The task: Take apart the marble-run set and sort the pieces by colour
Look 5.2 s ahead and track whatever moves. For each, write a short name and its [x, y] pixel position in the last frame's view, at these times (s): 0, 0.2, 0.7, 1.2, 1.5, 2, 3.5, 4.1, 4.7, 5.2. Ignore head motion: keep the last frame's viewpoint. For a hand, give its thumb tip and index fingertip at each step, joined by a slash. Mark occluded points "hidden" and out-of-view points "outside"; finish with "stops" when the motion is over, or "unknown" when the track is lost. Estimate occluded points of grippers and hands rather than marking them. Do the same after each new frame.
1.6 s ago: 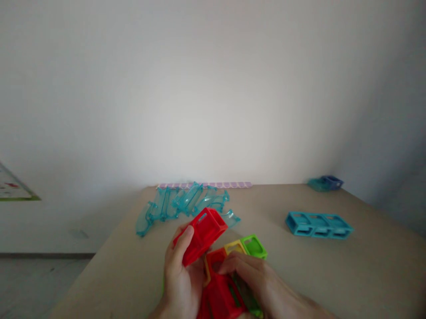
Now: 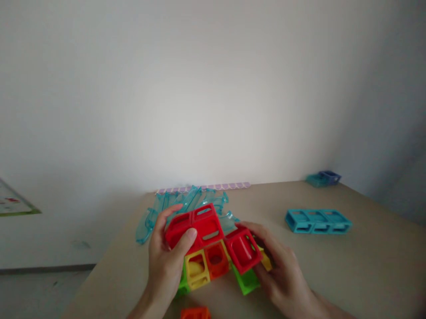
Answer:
red two-cube block: [194, 229] [197, 230] [199, 243] [197, 241] [187, 232] [201, 245] [211, 260] [227, 251] [377, 287] [356, 261]
red cube: [243, 250] [243, 255] [243, 264] [238, 256] [224, 239] [242, 252] [257, 266] [252, 245] [387, 274] [376, 249]
left hand: [193, 228]/[178, 209] [197, 231]/[181, 203] [196, 265]/[193, 220] [193, 252]/[189, 218] [183, 232]/[180, 211] [198, 257]/[192, 220] [209, 281]/[209, 231] [212, 272]/[209, 232] [181, 229]/[183, 218] [180, 226]/[182, 217]
right hand: [250, 253]/[241, 229] [251, 254]/[239, 229] [248, 257]/[234, 237] [254, 265]/[245, 232] [244, 273]/[235, 228] [238, 270]/[239, 228] [243, 288]/[244, 247] [252, 253]/[235, 229] [367, 271]/[339, 240] [305, 236]/[296, 212]

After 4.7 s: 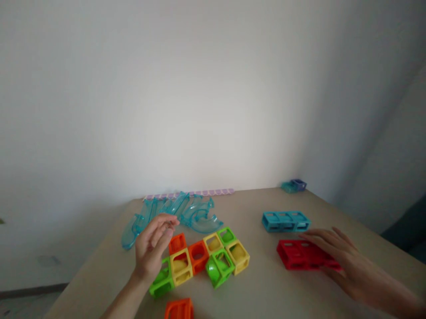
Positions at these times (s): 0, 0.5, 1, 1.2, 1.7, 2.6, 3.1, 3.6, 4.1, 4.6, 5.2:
red two-cube block: [300, 254] [281, 233] stops
red cube: [328, 258] [320, 238] stops
orange cube: [177, 244] [177, 244] [177, 244] [177, 244] [175, 247] [178, 238] [186, 233] [206, 259] [214, 272] [216, 275] [217, 276]
orange cube: [198, 256] [198, 256] [198, 256] [198, 256] [198, 256] [198, 256] [198, 256] [197, 255] [196, 253] [196, 255] [191, 233]
left hand: [170, 230]/[172, 220] [169, 227]/[172, 220] [180, 240]/[186, 237] [182, 247]/[189, 244] [181, 246]/[192, 242] [182, 239]/[179, 242] [181, 231]/[184, 231] [208, 279]/[200, 250] [199, 262]/[197, 256] [198, 259]/[197, 253] [191, 246]/[190, 229]
right hand: [319, 259]/[301, 236] [276, 234]/[270, 214] [271, 228]/[264, 209] [242, 262]/[230, 247] [228, 274]/[212, 248] [224, 298]/[209, 253] [223, 296]/[210, 249] [211, 282]/[207, 242] [224, 301]/[214, 265] [226, 305]/[215, 267] [228, 306]/[215, 257]

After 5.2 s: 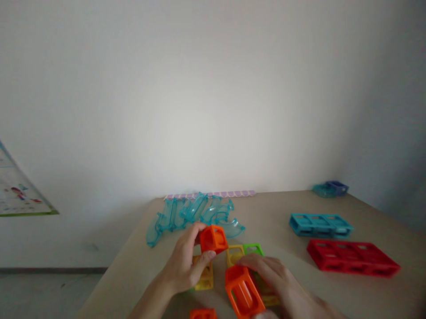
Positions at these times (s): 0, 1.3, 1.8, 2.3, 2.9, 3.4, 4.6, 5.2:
orange cube: [244, 292] [234, 246] [214, 224] [214, 226] [206, 231] [206, 231] [203, 230] [184, 217]
orange cube: [214, 239] [210, 242] [193, 227] [192, 227] [190, 223] [190, 220] [186, 220] [171, 216]
orange cube: [204, 315] [204, 315] [202, 306] [201, 299] [226, 241] [224, 244] [220, 241] [198, 219]
yellow cube: hidden hidden hidden [202, 270] [257, 268] [257, 263] hidden [236, 238]
green cube: hidden hidden hidden hidden [276, 283] [254, 237] [267, 216] [231, 258]
left hand: [213, 252]/[211, 234] [220, 257]/[210, 225] [205, 234]/[199, 214] [202, 236]/[200, 213] [193, 229]/[196, 207] [196, 226]/[190, 207] [206, 236]/[194, 213] [180, 218]/[178, 208]
right hand: outside/[240, 268] [259, 275]/[252, 240] unknown

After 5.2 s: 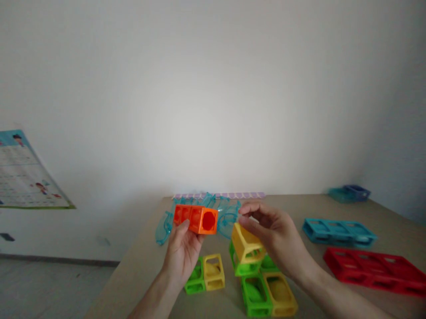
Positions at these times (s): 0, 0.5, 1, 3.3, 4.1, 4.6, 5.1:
orange cube: [194, 218] [195, 220] [198, 215] outside outside stops
orange cube: [181, 216] [182, 213] [185, 204] outside [391, 315] stops
orange cube: [208, 221] [210, 227] [213, 230] hidden hidden hidden hidden
yellow cube: [248, 242] [241, 270] [234, 302] stops
green cube: [244, 263] [230, 308] hidden hidden hidden hidden hidden
left hand: [190, 219]/[188, 208] [194, 223]/[187, 205] [199, 224]/[174, 203] [202, 230]/[196, 209] [203, 228]/[199, 209] [198, 231]/[202, 233] [204, 257]/[214, 250]
right hand: [239, 219]/[240, 215] [205, 315]/[200, 310] [224, 261]/[221, 265] [404, 313]/[373, 266] [347, 260]/[328, 234] [250, 310]/[224, 276] outside/[221, 290]

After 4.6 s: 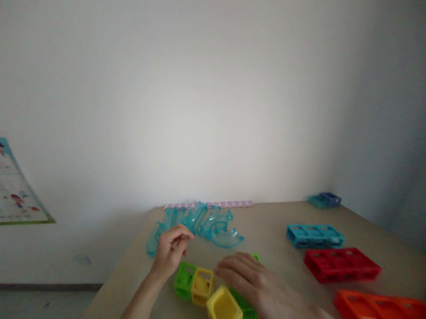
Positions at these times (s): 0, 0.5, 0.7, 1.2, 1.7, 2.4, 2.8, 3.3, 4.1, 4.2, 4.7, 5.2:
yellow cube: [224, 305] [224, 305] [224, 305] [217, 300] [217, 298] [218, 298] [218, 298] [218, 298] [212, 298] [210, 302] [211, 262] [224, 220]
green cube: hidden hidden hidden hidden hidden hidden outside outside [209, 307] [207, 305] [202, 295] [213, 235]
green cube: [185, 280] [183, 280] [182, 281] [183, 281] [185, 277] [188, 273] [184, 257] [189, 234] [204, 247] [204, 247] [196, 244] [187, 233]
left hand: [190, 239]/[193, 241] [195, 265]/[205, 258] [198, 268]/[205, 260] [199, 261]/[204, 260] [197, 258]/[202, 258] [200, 251]/[194, 262] [187, 236]/[189, 248] [185, 229]/[192, 230] [206, 247]/[207, 246] [206, 247]/[207, 247] [204, 244]/[203, 246] [187, 233]/[186, 231]
right hand: [236, 311]/[214, 280] outside/[211, 295] [210, 261]/[209, 260] outside/[215, 298] [205, 295]/[211, 274] [203, 265]/[210, 275] [204, 263]/[211, 273] [208, 245]/[214, 256] outside/[211, 291] outside/[208, 291] [209, 266]/[210, 261] [222, 220]/[219, 217]

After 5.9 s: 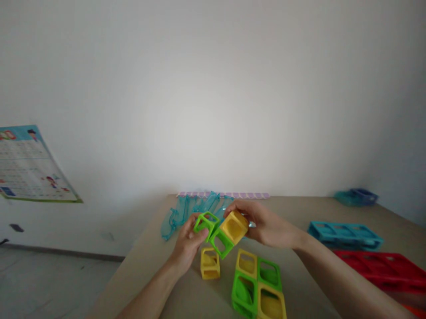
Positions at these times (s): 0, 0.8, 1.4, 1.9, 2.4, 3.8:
yellow cube: [235, 227] [229, 220] [223, 243] [193, 314] [199, 307] [199, 307]
green cube: [222, 242] [222, 239] [206, 217] [209, 219] [210, 219] [222, 259]
green cube: [206, 226] [205, 226] [189, 214] [192, 216] [192, 216] [208, 237]
green and yellow four-cube block: [258, 284] [258, 284] [258, 284] [258, 284] [258, 284] [235, 276]
left hand: [208, 228]/[205, 220] [213, 238]/[208, 222] [196, 215]/[191, 209] [198, 218]/[194, 210] [199, 220]/[195, 210] [215, 251]/[216, 234]
right hand: [242, 234]/[227, 220] [226, 218]/[228, 219] [222, 254]/[222, 238] [196, 315]/[201, 309] [261, 286]/[256, 255] [235, 263]/[247, 253]

